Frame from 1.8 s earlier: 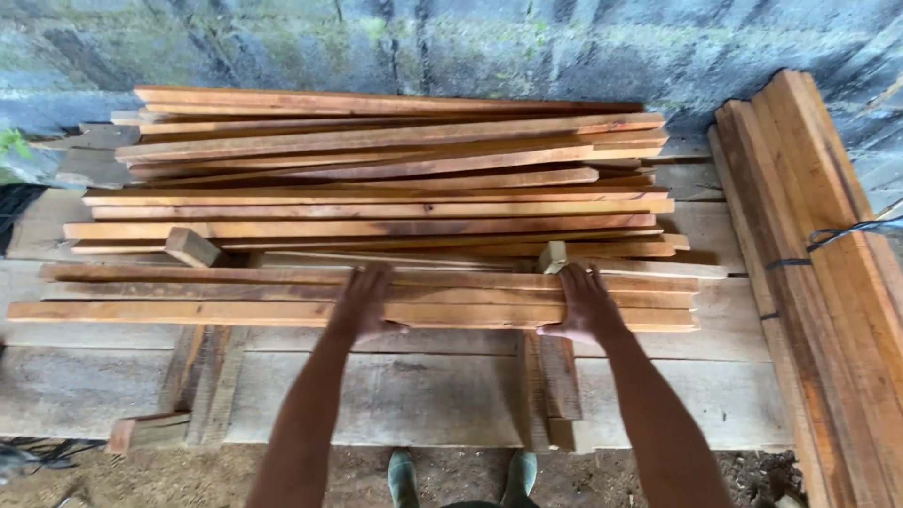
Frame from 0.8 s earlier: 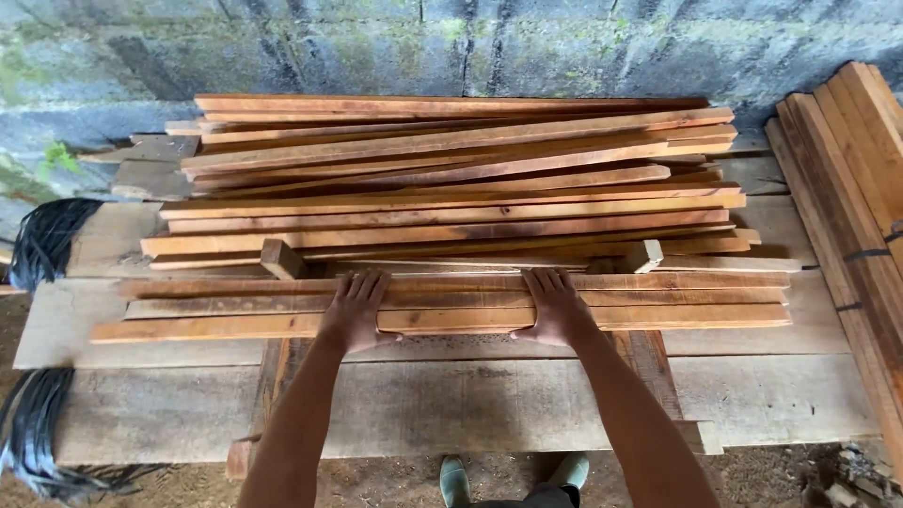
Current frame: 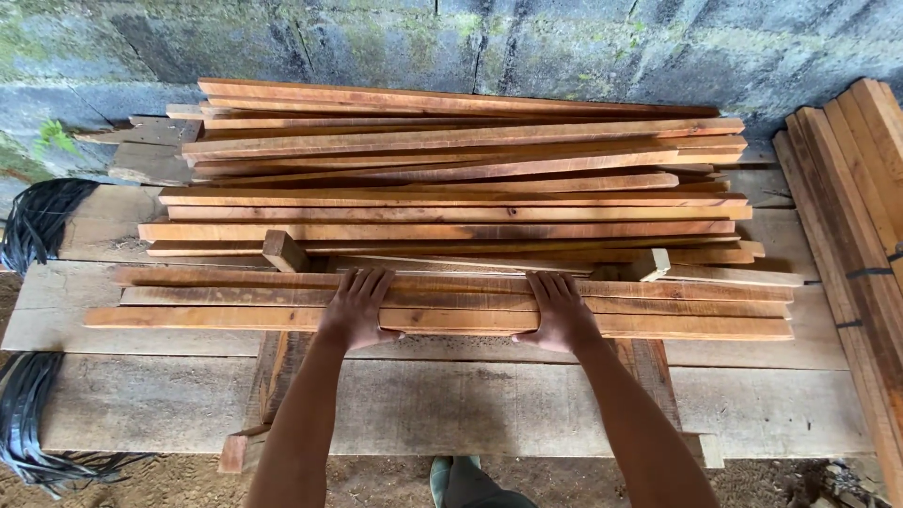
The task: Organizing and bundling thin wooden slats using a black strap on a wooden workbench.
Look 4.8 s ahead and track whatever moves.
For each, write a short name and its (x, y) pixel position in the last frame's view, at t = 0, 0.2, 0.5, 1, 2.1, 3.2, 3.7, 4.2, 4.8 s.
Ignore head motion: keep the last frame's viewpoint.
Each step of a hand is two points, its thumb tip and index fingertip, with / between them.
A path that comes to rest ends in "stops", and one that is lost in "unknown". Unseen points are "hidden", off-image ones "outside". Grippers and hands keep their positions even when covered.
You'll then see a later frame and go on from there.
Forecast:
light orange wooden slat: (443, 320) (444, 320) (437, 319) (442, 321) (469, 313) (456, 311) (444, 318) (446, 323) (455, 320)
grayish brown wooden slat: (454, 301) (454, 300) (450, 299) (453, 301) (486, 294) (475, 294) (466, 301) (468, 305) (475, 302)
reddish brown wooden slat: (451, 284) (451, 283) (446, 284) (449, 286) (482, 278) (472, 278) (461, 285) (463, 289) (470, 285)
left hand: (396, 338)/(394, 275) (396, 337)/(392, 275) (395, 337)/(390, 273) (403, 339)/(396, 272) (267, 331)/(259, 270) (273, 330)/(264, 264) (263, 336)/(265, 266) stops
right hand: (517, 341)/(527, 276) (517, 341)/(527, 273) (517, 339)/(524, 273) (522, 341)/(524, 273) (416, 334)/(416, 265) (381, 331)/(403, 266) (382, 336)/(393, 270) stops

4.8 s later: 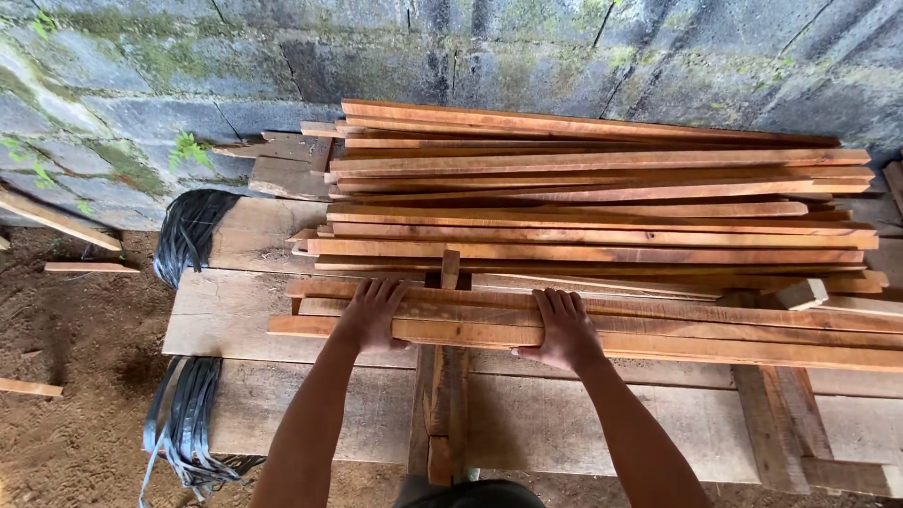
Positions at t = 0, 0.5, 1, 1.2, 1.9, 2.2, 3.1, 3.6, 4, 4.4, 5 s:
grayish brown wooden slat: (618, 325) (608, 325) (594, 324) (588, 322) stops
reddish brown wooden slat: (612, 308) (604, 308) (592, 306) (585, 304) stops
left hand: (404, 351)/(410, 283) (407, 349)/(413, 285) (410, 349)/(418, 293) (387, 341)/(386, 297) (297, 358)/(271, 318) (303, 359)/(284, 316) (302, 338)/(292, 316) (302, 338)/(295, 317) (298, 339)/(290, 314) (291, 338)/(287, 309) (280, 325)/(286, 302)
right hand: (518, 354)/(534, 291) (476, 355)/(491, 290) (474, 353)/(485, 285) (485, 348)/(484, 307) (500, 347)/(502, 326) (514, 350)/(512, 325) (517, 346)/(513, 330) (517, 344)/(517, 334) (515, 348)/(514, 327) (513, 347)/(516, 324) (494, 345)/(494, 323)

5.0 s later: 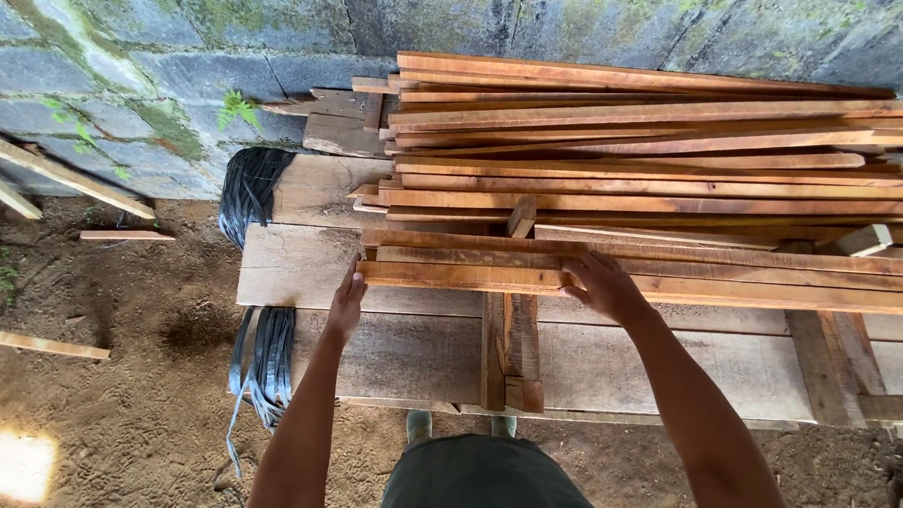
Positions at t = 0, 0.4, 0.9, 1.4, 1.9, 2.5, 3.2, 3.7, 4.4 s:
grayish brown wooden slat: (656, 270) (656, 270) (656, 270) (658, 266) (655, 263) (652, 261) (643, 262) (691, 266) (692, 266)
left hand: (358, 272)/(358, 252) (355, 270)/(358, 252) (353, 254)/(358, 256) (368, 256)/(367, 252) (364, 253)/(358, 249) (360, 248)/(362, 240) (354, 252)/(360, 245) (398, 255)/(386, 262) (393, 259)/(385, 258)
right hand: (563, 290)/(562, 270) (564, 290)/(564, 269) (560, 284)/(563, 264) (564, 275)/(559, 249) (559, 270)/(557, 248) (553, 269)/(550, 246) (555, 274)/(554, 249) (610, 276)/(605, 251) (609, 276)/(605, 253)

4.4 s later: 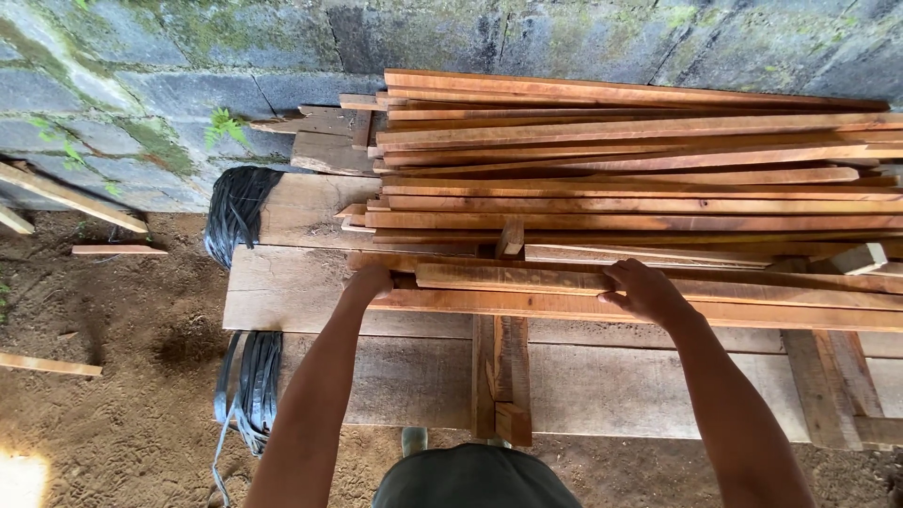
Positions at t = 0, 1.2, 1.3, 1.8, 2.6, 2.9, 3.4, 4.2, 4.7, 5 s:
grayish brown wooden slat: (694, 291) (685, 289) (684, 290) (644, 285) (639, 284) (642, 284) (643, 286) stops
left hand: (388, 281)/(381, 279) (363, 282)/(358, 281) (356, 280)/(358, 269) (327, 288)/(353, 275) (334, 288)/(356, 277) (335, 285)/(352, 274) (341, 284)/(353, 275) (348, 279)/(353, 264) (346, 271)/(352, 258) (337, 274)/(349, 254)
right hand: (608, 300)/(604, 276) (593, 298)/(591, 273) (594, 299)/(591, 274) (544, 295)/(543, 272) (540, 295)/(540, 273) (543, 297)/(542, 273) (533, 299)/(532, 275) (532, 308)/(525, 273) (520, 320)/(527, 270) (527, 319)/(524, 271)

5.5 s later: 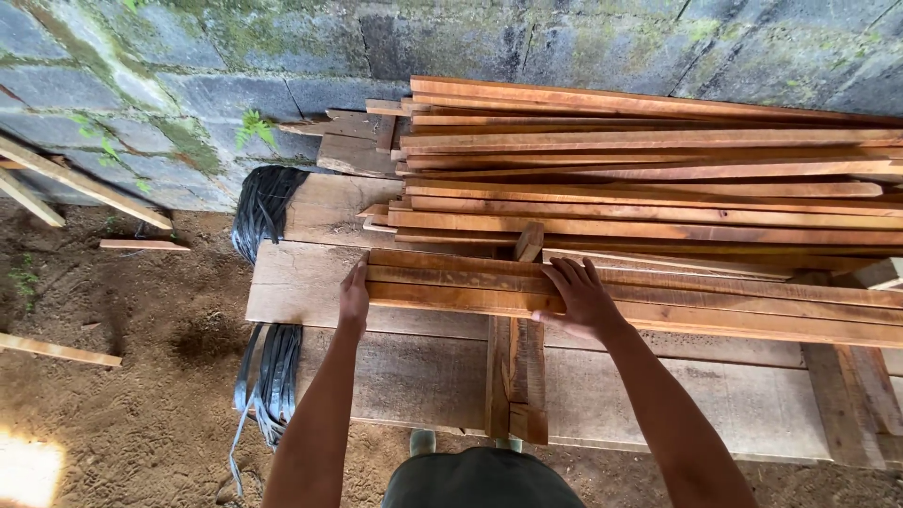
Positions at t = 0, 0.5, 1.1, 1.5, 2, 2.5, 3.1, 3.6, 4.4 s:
reddish brown wooden slat: (657, 279) (661, 279) (700, 284) (687, 280) (685, 277) (709, 283) (706, 284) (702, 287) (680, 284)
left hand: (363, 265)/(369, 253) (359, 258)/(371, 245) (393, 260)/(391, 261) (394, 250)/(395, 250) (390, 245)/(393, 248) (378, 266)/(372, 268) (381, 267)/(376, 274) (385, 266)/(381, 272) (347, 250)/(380, 249)
right hand: (537, 319)/(540, 268) (546, 280)/(548, 260) (594, 285)/(593, 263) (584, 282)/(585, 260) (583, 285)/(587, 260) (610, 289)/(610, 264) (607, 292)/(609, 267) (599, 292)/(600, 267) (574, 291)/(577, 266)

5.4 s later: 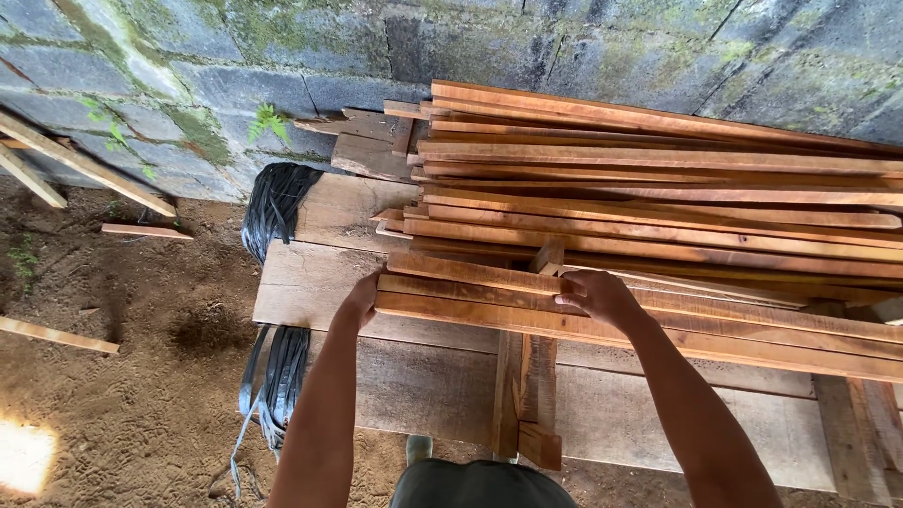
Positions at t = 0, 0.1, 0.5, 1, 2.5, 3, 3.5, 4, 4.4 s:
left hand: (379, 266)/(392, 272) (380, 265)/(392, 272) (385, 270)/(392, 279) (373, 263)/(386, 261) (460, 319)/(485, 271) (466, 328)/(482, 269) (521, 327)/(551, 291) (562, 332)/(589, 291) (581, 338)/(611, 285)
right hand: (561, 302)/(564, 282) (561, 302)/(563, 280) (559, 301)/(561, 280) (554, 304)/(560, 285) (567, 336)/(582, 278) (582, 347)/(583, 289) (653, 344)/(664, 297) (656, 341)/(676, 288) (653, 346)/(673, 287)

